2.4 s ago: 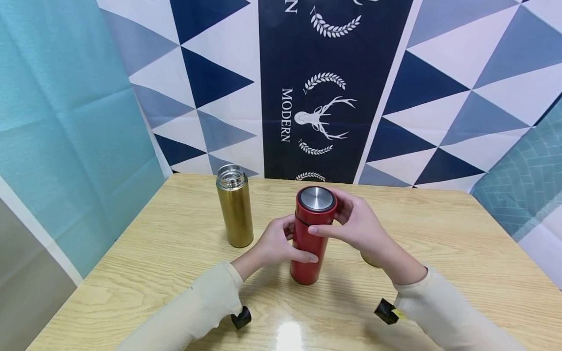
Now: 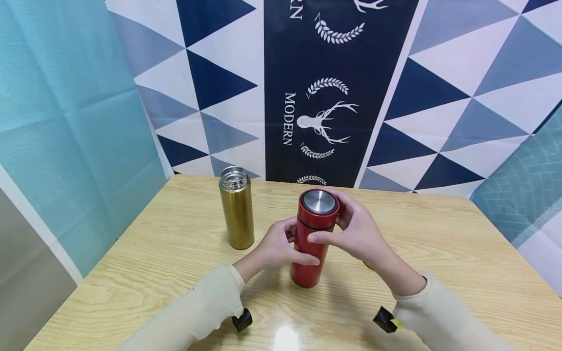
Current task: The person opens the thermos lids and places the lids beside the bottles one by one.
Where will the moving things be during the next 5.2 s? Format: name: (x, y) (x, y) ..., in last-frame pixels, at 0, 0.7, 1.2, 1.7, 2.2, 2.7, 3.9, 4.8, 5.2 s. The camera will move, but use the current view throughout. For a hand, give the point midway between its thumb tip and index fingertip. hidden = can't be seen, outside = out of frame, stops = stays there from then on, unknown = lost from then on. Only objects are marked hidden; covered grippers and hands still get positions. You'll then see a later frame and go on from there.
red thermos lid with steel top: (318, 209) (318, 208) (319, 208) (319, 208) (318, 209) (318, 209) (319, 208) (325, 195) (336, 186)
right hand: (323, 211) (325, 207) (325, 207) (325, 208) (323, 208) (324, 210) (327, 208) (332, 195) (344, 185)

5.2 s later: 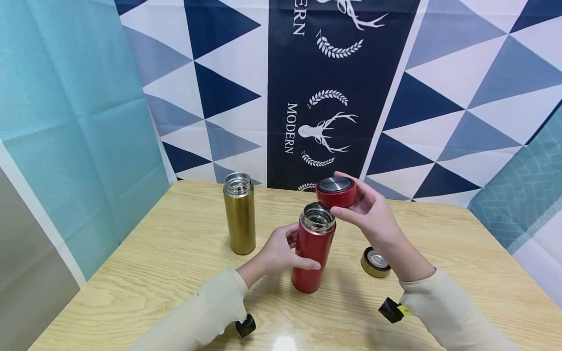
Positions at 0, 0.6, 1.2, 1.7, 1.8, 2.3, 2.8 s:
red thermos bottle: (312, 255) (312, 255) (311, 252) (309, 233) (309, 229) (308, 217) (304, 217)
red thermos lid with steel top: (336, 192) (350, 195) (350, 209) (343, 224) (342, 227) (340, 243) (336, 248)
left hand: (327, 246) (327, 247) (327, 241) (324, 221) (326, 217) (321, 206) (317, 206)
right hand: (344, 190) (361, 194) (359, 208) (354, 221) (352, 224) (349, 239) (343, 247)

